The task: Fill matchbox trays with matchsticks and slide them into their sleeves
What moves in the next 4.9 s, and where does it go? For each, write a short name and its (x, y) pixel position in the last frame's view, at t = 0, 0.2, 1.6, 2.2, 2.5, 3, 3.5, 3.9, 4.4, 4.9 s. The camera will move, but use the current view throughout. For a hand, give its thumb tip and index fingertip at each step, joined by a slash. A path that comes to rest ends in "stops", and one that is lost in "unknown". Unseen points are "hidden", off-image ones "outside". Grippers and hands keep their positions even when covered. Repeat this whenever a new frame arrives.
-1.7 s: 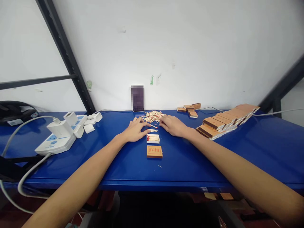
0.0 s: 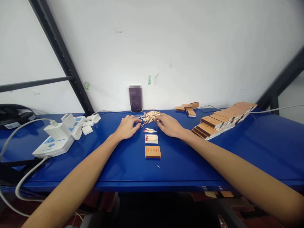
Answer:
left hand: (141, 123)/(142, 123) (146, 124)/(143, 124) (140, 127)/(142, 128) (141, 126)/(139, 128) (142, 126)/(137, 129) (137, 128)/(140, 129) (142, 128)/(145, 128) (141, 126)/(139, 128) (144, 124)/(146, 125) (139, 128)/(143, 125)
right hand: (158, 122)/(155, 122) (163, 122)/(159, 121) (153, 127)/(153, 131) (152, 128)/(151, 131) (151, 128)/(148, 128) (151, 128)/(145, 129) (151, 127)/(146, 128) (150, 130)/(149, 132) (151, 136)/(152, 134) (152, 131)/(151, 131)

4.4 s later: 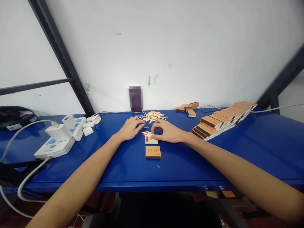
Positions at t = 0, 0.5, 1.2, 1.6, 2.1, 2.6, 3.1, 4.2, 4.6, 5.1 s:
left hand: (144, 125)/(146, 125) (139, 128)/(143, 126) (146, 131)/(151, 132) (142, 128)/(147, 129) (140, 130)/(145, 131) (140, 126)/(145, 127) (140, 130)/(145, 131) (140, 129)/(145, 129) stops
right hand: (151, 137)/(152, 134) (152, 131)/(151, 132) (149, 132)/(151, 132) (152, 131)/(150, 132) (152, 132)/(149, 132) (153, 130)/(151, 131) (152, 131)/(148, 131) stops

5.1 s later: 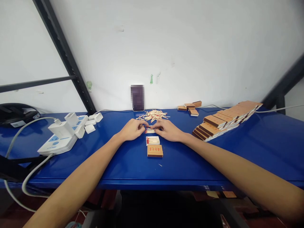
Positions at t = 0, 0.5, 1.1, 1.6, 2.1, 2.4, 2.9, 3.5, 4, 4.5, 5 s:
bunch of red-tipped matchsticks: (150, 130) (150, 131) (150, 131) (150, 131) (151, 130) (150, 129) (150, 128) (150, 128) (153, 137) (152, 139) (153, 140)
left hand: (143, 128)/(148, 128) (142, 128)/(148, 126) (143, 129)/(148, 129) (150, 132)/(148, 130) (150, 130)/(148, 131) (150, 129)/(147, 131) (149, 129)/(146, 131) (148, 129)/(146, 132) (152, 138)/(149, 141) (156, 136)/(152, 138) (151, 139)/(150, 138)
right hand: (155, 129)/(149, 130) (158, 127)/(154, 127) (154, 128)/(153, 128) (150, 133)/(152, 131) (150, 131)/(153, 133) (151, 130)/(153, 131) (151, 129)/(154, 131) (151, 130)/(153, 131) (154, 138)/(159, 141) (155, 140)/(157, 142) (154, 137)/(155, 138)

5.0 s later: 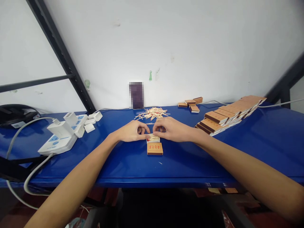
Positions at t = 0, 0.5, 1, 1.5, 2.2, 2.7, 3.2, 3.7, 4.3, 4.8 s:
left hand: (151, 137)/(150, 136) (139, 122)/(142, 119) (144, 127)/(152, 125) (146, 127)/(151, 128) (134, 120)/(137, 116) (136, 122)/(141, 122) (137, 123)/(142, 121) (142, 115)/(148, 113) (145, 119)/(145, 118) (145, 118)/(148, 117)
right hand: (154, 135)/(155, 135) (155, 134)/(154, 133) (170, 119)/(165, 118) (158, 123)/(153, 120) (159, 125)/(153, 126) (158, 124)/(158, 125) (148, 128)/(150, 129) (149, 118)/(147, 120) (152, 120)/(152, 121) (154, 122)/(152, 122)

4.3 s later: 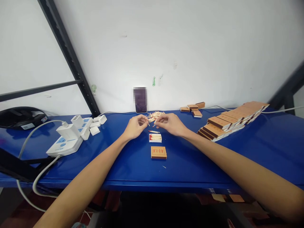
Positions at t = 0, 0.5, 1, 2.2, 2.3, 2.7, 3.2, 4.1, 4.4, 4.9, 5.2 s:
small bunch of red-tipped matchsticks: (154, 132) (154, 132) (153, 131) (163, 133) (164, 132) (158, 128) (155, 136) hidden hidden hidden hidden
left hand: (149, 123)/(148, 122) (148, 122)/(151, 121) (144, 126)/(150, 127) (156, 136)/(159, 136) (156, 136)/(158, 137) (152, 127)/(154, 128) (152, 136)/(152, 137) (153, 135)/(150, 138) (154, 136)/(152, 135) (152, 134)/(154, 135) (153, 135)/(155, 132)
right hand: (155, 124)/(155, 125) (157, 126)/(155, 126) (154, 131)/(154, 132) (169, 135)/(170, 135) (168, 136)/(169, 135) (164, 132)/(164, 132) (156, 137)/(157, 138) (158, 142)/(154, 137) (158, 143)/(154, 132) (157, 140)/(156, 135) (155, 150)/(156, 139)

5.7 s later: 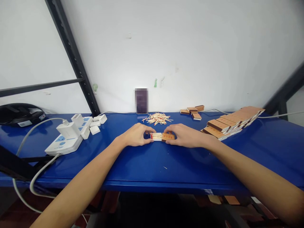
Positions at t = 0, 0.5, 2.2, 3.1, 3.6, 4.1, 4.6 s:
white matchbox tray: (103, 119) (103, 119) hidden hidden (141, 135) (152, 133) (148, 137)
orange matchbox sleeve: (192, 109) (192, 109) (192, 109) (173, 116) (157, 150) stops
left hand: (153, 141)/(157, 134) (157, 141)/(158, 138) (113, 116)/(111, 114) (127, 120)/(128, 121) (148, 131)/(147, 130) (151, 130)/(146, 130) (142, 121)/(135, 129)
right hand: (167, 142)/(165, 136) (164, 141)/(160, 131) (206, 111)/(202, 110) (171, 128)/(168, 123) (163, 132)/(154, 123) (159, 121)/(158, 121) (157, 117)/(154, 118)

